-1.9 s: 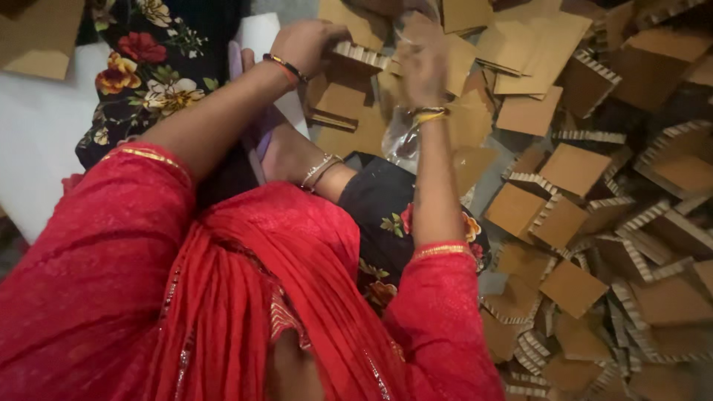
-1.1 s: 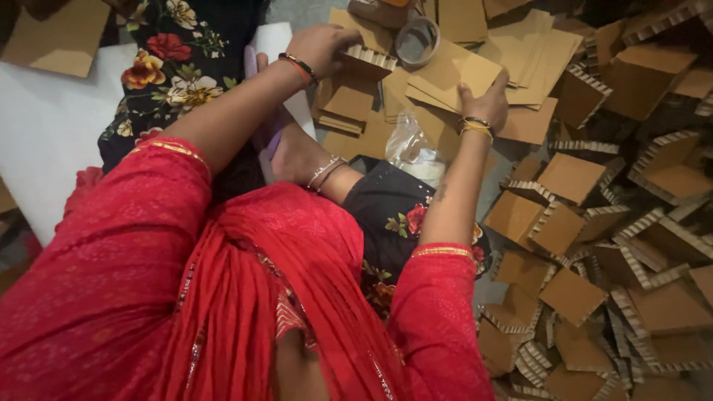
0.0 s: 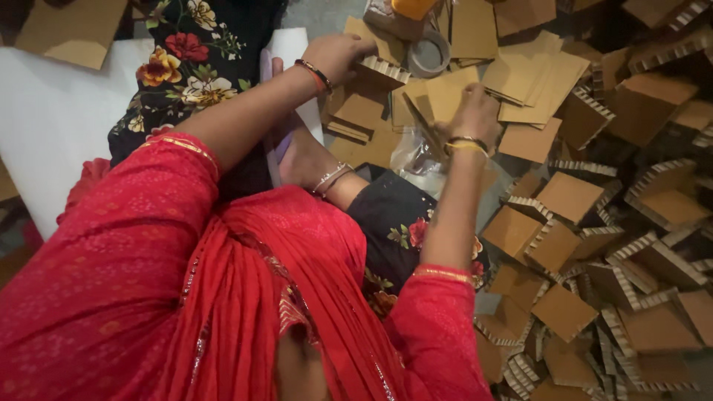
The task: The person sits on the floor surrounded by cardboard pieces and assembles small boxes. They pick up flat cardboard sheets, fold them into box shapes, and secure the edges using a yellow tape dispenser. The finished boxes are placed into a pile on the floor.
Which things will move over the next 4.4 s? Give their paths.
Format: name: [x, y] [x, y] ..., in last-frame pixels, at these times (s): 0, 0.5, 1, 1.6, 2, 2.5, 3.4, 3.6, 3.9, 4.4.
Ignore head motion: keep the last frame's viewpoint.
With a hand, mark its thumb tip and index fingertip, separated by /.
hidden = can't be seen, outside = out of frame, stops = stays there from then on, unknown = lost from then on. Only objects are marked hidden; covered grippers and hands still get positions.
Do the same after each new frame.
L-shaped honeycomb cardboard piece: [370, 91] [383, 78] [383, 76] [387, 81] [388, 85] [384, 70] [388, 48] [389, 53] [390, 52] [387, 43]
small tan cardboard sheet: [451, 95] [380, 95] [366, 109] [364, 121] [363, 125] [360, 104] [362, 82] stops
long tan cardboard sheet: [377, 37] [377, 37] [377, 37] [368, 45] [397, 66] [394, 58] hidden hidden hidden hidden
left hand: [356, 70]/[371, 54] [359, 75]/[376, 53] [380, 92]/[375, 61] [364, 95]/[381, 44] [375, 108]/[392, 83] [370, 81]/[384, 45] [373, 35]/[386, 24] [379, 33]/[390, 23] [370, 35]/[388, 20] [366, 28]/[383, 16]
right hand: [434, 125]/[471, 91] [373, 103]/[395, 98] [381, 100]/[391, 93] [378, 103]/[385, 85] [378, 105]/[388, 86] [391, 88]/[407, 72] [450, 3]/[444, 3] [429, 47]/[424, 62] outside outside

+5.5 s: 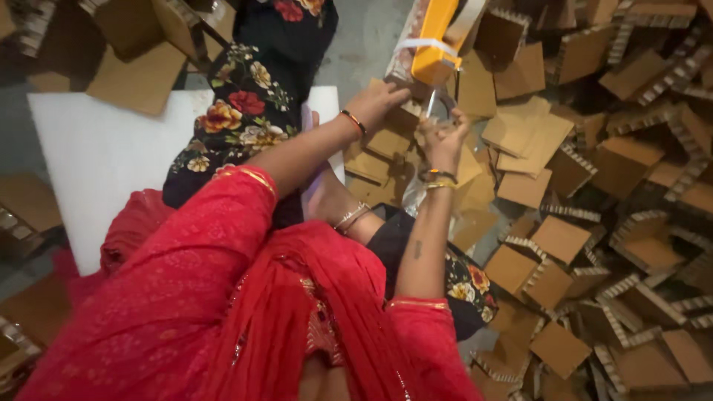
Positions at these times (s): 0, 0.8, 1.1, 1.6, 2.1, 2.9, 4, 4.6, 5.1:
L-shaped honeycomb cardboard piece: [401, 120] [411, 124] [410, 126] [409, 151] [412, 84] [400, 129] [405, 121] [401, 123] [402, 133]
small tan cardboard sheet: [387, 144] [389, 148] [390, 150] [405, 129] [422, 106] [380, 151] [385, 143] [382, 147] hidden
long tan cardboard sheet: hidden hidden hidden [424, 144] [444, 87] hidden hidden hidden hidden
left hand: [386, 112]/[406, 97] [397, 123]/[407, 101] [395, 120]/[407, 105] [398, 136]/[414, 136] [394, 94]/[375, 64] [393, 123]/[414, 107] [392, 112]/[407, 98] [390, 112]/[405, 100] [397, 118]/[411, 114]
right hand: [423, 120]/[454, 110] [402, 136]/[434, 111] [437, 101]/[443, 105] [422, 136]/[423, 124] [425, 128]/[435, 107] [404, 144]/[414, 125] [410, 136]/[401, 150] [406, 125]/[422, 107] [423, 104]/[427, 107]

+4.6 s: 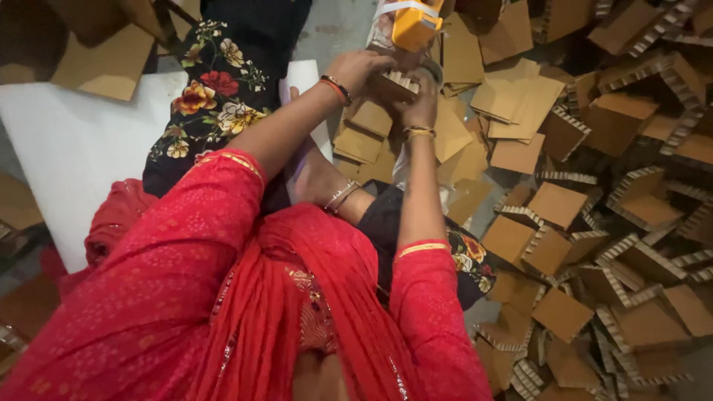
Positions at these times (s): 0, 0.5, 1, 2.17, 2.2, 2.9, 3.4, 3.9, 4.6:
L-shaped honeycomb cardboard piece: [390, 91] [391, 103] [390, 113] [400, 82] [402, 79] [395, 77] [396, 82] [398, 82] [397, 124]
left hand: [377, 80]/[392, 65] [384, 85]/[399, 79] [384, 114]/[400, 107] [386, 73]/[398, 60] [386, 72]/[397, 58] [383, 72]/[392, 60] [384, 77]/[390, 63] [391, 79]/[393, 62] [390, 113]/[398, 108]
right hand: [394, 93]/[410, 72] [411, 71]/[416, 74] [414, 90]/[415, 86] [443, 5]/[432, 9] outside/[425, 4] [406, 77]/[402, 85] [394, 100]/[389, 112] [403, 84]/[414, 63] [405, 100]/[401, 102]

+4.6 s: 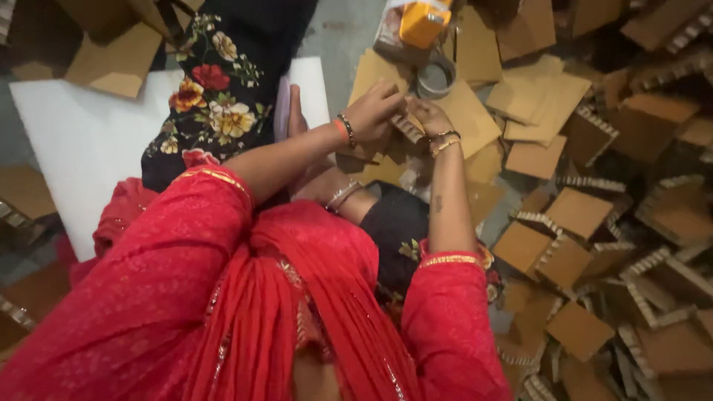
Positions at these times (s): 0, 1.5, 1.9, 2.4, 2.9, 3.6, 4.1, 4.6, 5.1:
L-shaped honeycomb cardboard piece: [399, 128] [369, 87] hidden hidden hidden hidden hidden hidden hidden
L-shaped honeycomb cardboard piece: [535, 157] [535, 157] [535, 157] [535, 157] [547, 176] [478, 142] [369, 132] [376, 126] [381, 126]
long tan cardboard sheet: hidden [412, 130] [412, 130] [412, 130] [412, 130] [395, 94] [389, 83] stops
left hand: [391, 117]/[398, 112] [345, 57]/[355, 47] outside [364, 121]/[361, 107] [365, 111]/[364, 98] unknown
right hand: [409, 102]/[405, 103] [407, 122]/[420, 94] [552, 150]/[568, 148] [591, 166]/[570, 157] [543, 164]/[564, 160] [500, 137]/[514, 123] [368, 121]/[374, 101] [372, 110]/[387, 88] [460, 111]/[492, 88]

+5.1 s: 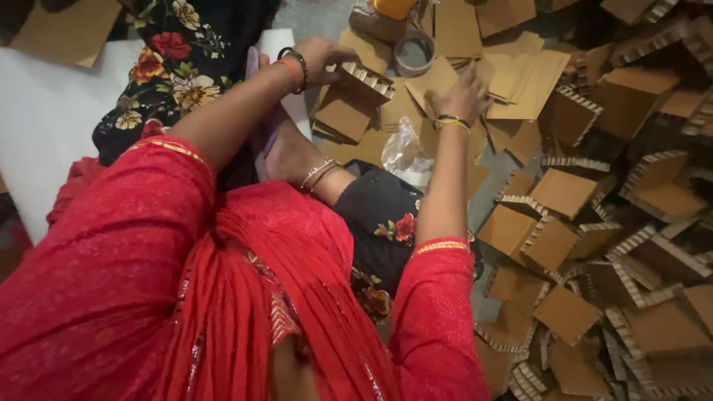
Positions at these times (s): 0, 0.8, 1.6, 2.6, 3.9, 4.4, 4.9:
L-shaped honeycomb cardboard piece: [354, 98] [353, 89] [358, 76] [352, 61] [341, 46] stops
small tan cardboard sheet: [435, 85] [350, 118] [343, 114] [336, 108] [345, 85] stops
long tan cardboard sheet: [365, 50] [365, 50] [381, 60] [371, 51] hidden hidden hidden
left hand: [341, 78]/[357, 62] [340, 76]/[360, 58] [358, 89]/[367, 51] [349, 93]/[361, 74] [344, 44]/[366, 29] [343, 43]/[362, 28] [341, 55]/[366, 30]
right hand: [437, 85]/[470, 60] [367, 102]/[397, 90] [360, 99]/[365, 81] [357, 92]/[366, 76] outside [416, 34]/[406, 48] [379, 73]/[374, 86]

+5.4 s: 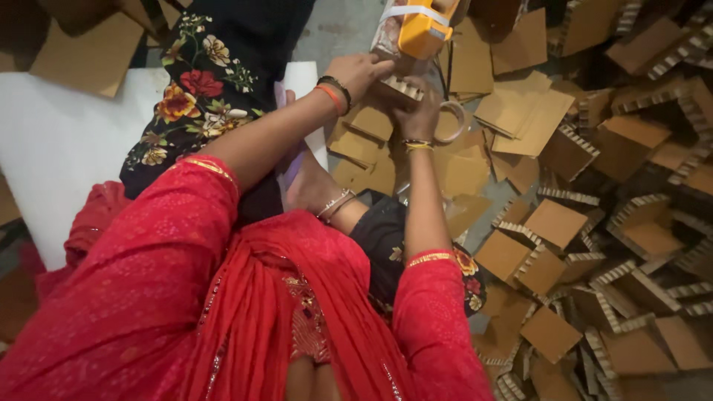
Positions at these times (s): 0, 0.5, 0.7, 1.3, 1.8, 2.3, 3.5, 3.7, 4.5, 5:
L-shaped honeycomb cardboard piece: [392, 97] [391, 100] [390, 109] [394, 55] [385, 65] [390, 95] [389, 90] [389, 90] [388, 97] [391, 115]
small tan cardboard sheet: [371, 123] [374, 123] [381, 111] [405, 72] [385, 98] [367, 122] [371, 117] [367, 118] [368, 123] hidden
long tan cardboard sheet: hidden hidden hidden [423, 52] [362, 73] hidden hidden hidden hidden [410, 108]
left hand: [375, 74]/[387, 69] [373, 76]/[387, 74] [377, 86]/[393, 85] [367, 59]/[357, 29] [379, 106]/[373, 102] [380, 99]/[395, 61] [376, 77]/[387, 67] [373, 77]/[388, 66] [370, 81]/[390, 71] [381, 96]/[403, 92]
right hand: [393, 103]/[410, 80] [423, 47]/[427, 56] [411, 82]/[410, 87] [423, 88]/[420, 75] [394, 80]/[416, 66] [400, 103]/[406, 84] [402, 101]/[393, 109] [389, 108]/[383, 118] [424, 57]/[421, 54] [407, 85]/[409, 87]

